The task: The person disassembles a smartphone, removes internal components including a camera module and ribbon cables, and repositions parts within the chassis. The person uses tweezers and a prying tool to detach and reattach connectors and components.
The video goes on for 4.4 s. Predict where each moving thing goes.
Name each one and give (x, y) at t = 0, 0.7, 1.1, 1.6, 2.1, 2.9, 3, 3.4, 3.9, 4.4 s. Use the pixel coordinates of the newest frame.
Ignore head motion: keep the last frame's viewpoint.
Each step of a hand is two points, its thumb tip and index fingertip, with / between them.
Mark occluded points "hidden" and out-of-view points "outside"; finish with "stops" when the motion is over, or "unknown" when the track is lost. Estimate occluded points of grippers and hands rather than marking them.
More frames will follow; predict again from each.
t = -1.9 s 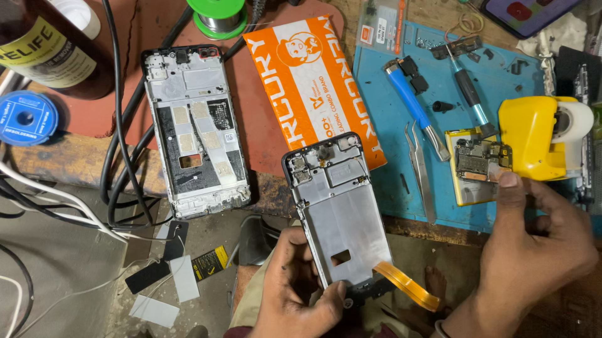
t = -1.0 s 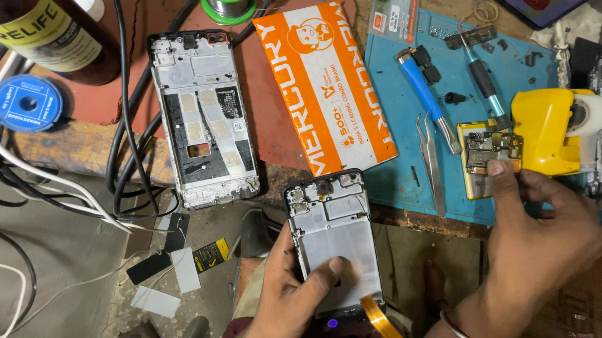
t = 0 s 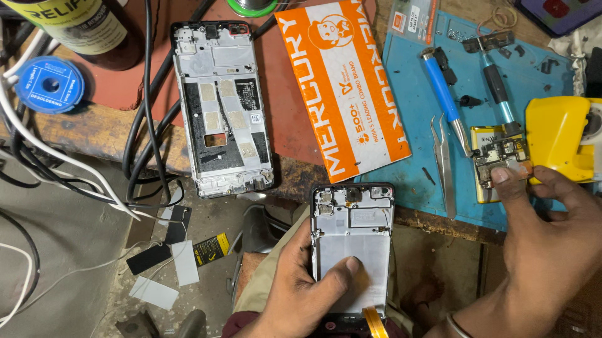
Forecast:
phone frame with orange ribbon cable: (352, 259) (354, 258) (357, 260) (364, 259) (358, 258) (356, 259) (355, 260) (351, 261) (350, 268) (354, 261)
phone motherboard: (501, 160) (514, 163) (545, 181) (374, 228) (403, 224) (463, 179) (466, 169) (453, 156) (425, 160) (389, 216)
left hand: (351, 265)/(351, 224) (354, 263)/(354, 225) (356, 265)/(356, 230) (361, 269)/(357, 236) (357, 264)/(355, 231) (356, 264)/(356, 228) (356, 265)/(355, 230) (352, 267)/(351, 227) (350, 278)/(348, 227) (332, 263)/(339, 221)
right hand: (500, 170)/(537, 177) (527, 179)/(544, 179) (572, 200)/(558, 201) (399, 229)/(470, 212) (437, 226)/(516, 225) (503, 205)/(501, 190) (476, 213)/(497, 187) (410, 216)/(473, 180) (408, 223)/(456, 189) (409, 254)/(423, 239)

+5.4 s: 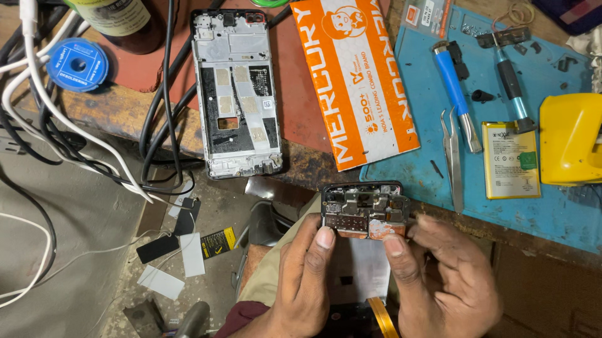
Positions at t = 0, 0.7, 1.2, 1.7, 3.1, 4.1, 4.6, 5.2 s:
phone frame with orange ribbon cable: (360, 257) (346, 253) (348, 253) (339, 260) (359, 265) (357, 259) (356, 257) (350, 262)
phone motherboard: (367, 213) (485, 173) (447, 183) (380, 179) (421, 192) (362, 217) (360, 218) (351, 215)
left hand: (320, 236)/(348, 227) (317, 230)/(337, 216) (314, 232)/(336, 215) (303, 229)/(331, 213) (329, 241)/(347, 215) (328, 253)/(346, 218) (315, 238)/(347, 216) (306, 232)/(340, 214)
right hand: (395, 247)/(425, 225) (461, 211)/(490, 205) (461, 215)/(497, 224) (395, 235)/(393, 217) (452, 221)/(469, 193) (404, 236)/(420, 221) (395, 237)/(410, 220) (395, 249)/(429, 205)

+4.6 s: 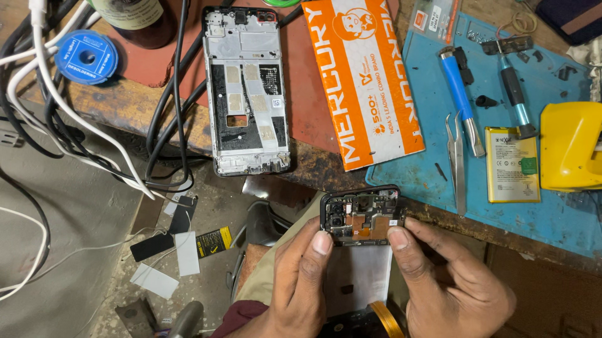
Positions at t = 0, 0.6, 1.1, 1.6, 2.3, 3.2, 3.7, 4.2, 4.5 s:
left hand: (318, 238)/(349, 217) (308, 231)/(341, 215) (308, 231)/(341, 218) (309, 233)/(337, 219) (315, 240)/(348, 229) (317, 235)/(345, 224) (319, 236)/(348, 224) (322, 240)/(350, 231) (323, 240)/(350, 235)
right hand: (396, 238)/(411, 222) (396, 251)/(430, 208) (418, 251)/(415, 218) (399, 250)/(414, 214) (412, 235)/(426, 217) (403, 244)/(414, 246) (411, 249)/(437, 221) (376, 265)/(495, 211) (379, 260)/(503, 207)

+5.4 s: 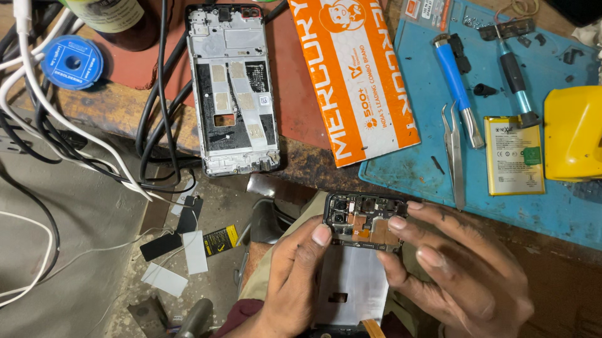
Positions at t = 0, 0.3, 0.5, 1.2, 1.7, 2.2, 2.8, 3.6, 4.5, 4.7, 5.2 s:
phone frame with orange ribbon cable: (357, 265) (357, 263) (356, 265) (357, 275) (356, 281) (361, 283) (367, 284) (359, 283) (354, 280) (359, 277) (357, 271)
phone motherboard: (365, 222) (364, 220) (364, 221) (362, 239) (360, 244) (362, 257) (364, 260) (362, 245) (358, 242) (364, 236) (361, 230)
left hand: (320, 230)/(351, 231) (320, 228)/(352, 231) (323, 232)/(351, 230) (315, 250)/(340, 235) (326, 264)/(346, 240) (359, 269)/(351, 256) (363, 272)/(356, 255) (357, 261)/(357, 249) (355, 256)/(350, 247) (361, 270)/(364, 243) (358, 259)/(367, 246)
right hand: (380, 247)/(423, 231) (380, 248)/(417, 238) (380, 243)/(414, 237) (402, 258)/(427, 193) (400, 261)/(436, 208) (409, 255)/(407, 227) (414, 252)/(416, 231) (392, 259)/(403, 223) (386, 255)/(397, 221) (397, 251)/(408, 216) (389, 243)/(400, 205)

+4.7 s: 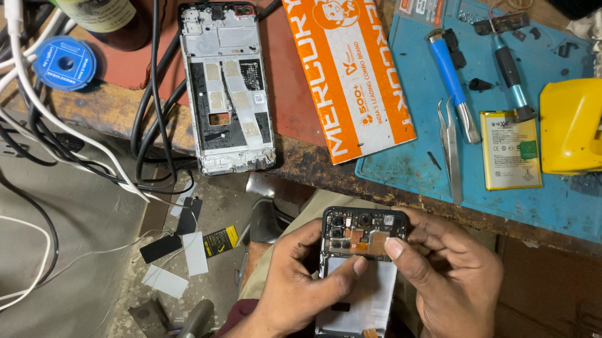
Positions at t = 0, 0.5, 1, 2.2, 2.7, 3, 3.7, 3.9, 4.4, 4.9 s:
phone frame with orange ribbon cable: (358, 275) (356, 269) (355, 251) (354, 251) (366, 261) (367, 265) (366, 268) (367, 268) (362, 268) (356, 269)
phone motherboard: (363, 234) (359, 228) (356, 209) (356, 204) (367, 218) (369, 221) (367, 222) (367, 223) (363, 224) (356, 227)
small black speaker module: (455, 49) (455, 49) (455, 49) (517, 63) (387, 204) (392, 211) (385, 213) (385, 214) (380, 212) (378, 215)
left hand: (360, 267)/(363, 240) (357, 257)/(366, 244) (358, 235)/(365, 224) (356, 230)/(363, 219) (368, 243)/(373, 235) (369, 247)/(375, 238) (369, 250)/(374, 242) (371, 249)/(377, 241) (363, 251)/(372, 234) (358, 255)/(369, 236)
right hand: (396, 248)/(406, 213) (388, 240)/(399, 202) (530, 120)/(549, 108) (529, 85)/(539, 75) (415, 221)/(415, 193) (405, 233)/(412, 190) (397, 233)/(410, 194) (394, 235)/(404, 195) (386, 234)/(409, 181) (385, 229)/(401, 198)

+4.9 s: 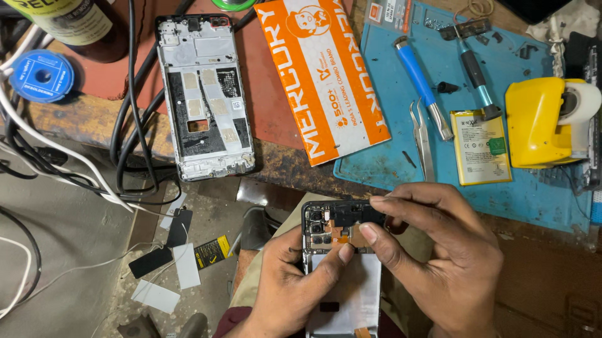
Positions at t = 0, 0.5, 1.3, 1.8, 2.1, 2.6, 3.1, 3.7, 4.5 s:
phone frame with orange ribbon cable: (342, 270) (348, 274) (354, 276) (359, 286) (357, 295) (352, 296) (351, 299) (351, 297) (358, 291)
phone motherboard: (341, 228) (347, 234) (354, 241) (350, 274) (350, 283) (349, 273) (348, 277) (352, 275) (360, 259)
small black speaker module: (358, 214) (364, 219) (372, 224) (377, 267) (374, 278) (364, 258) (365, 264) (366, 263) (373, 242)
left hand: (344, 256)/(354, 236) (352, 261)/(358, 246) (357, 265)/(358, 261) (358, 280)/(350, 264) (353, 284)/(342, 265) (339, 260)/(335, 255) (337, 267)/(334, 262) (342, 267)/(333, 257) (352, 255)/(348, 252)
right hand: (369, 229)/(382, 198) (380, 229)/(391, 201) (385, 235)/(400, 188) (393, 275)/(419, 232) (401, 291)/(399, 259) (393, 295)/(389, 260) (392, 287)/(387, 264) (392, 282)/(392, 256) (394, 251)/(400, 227)

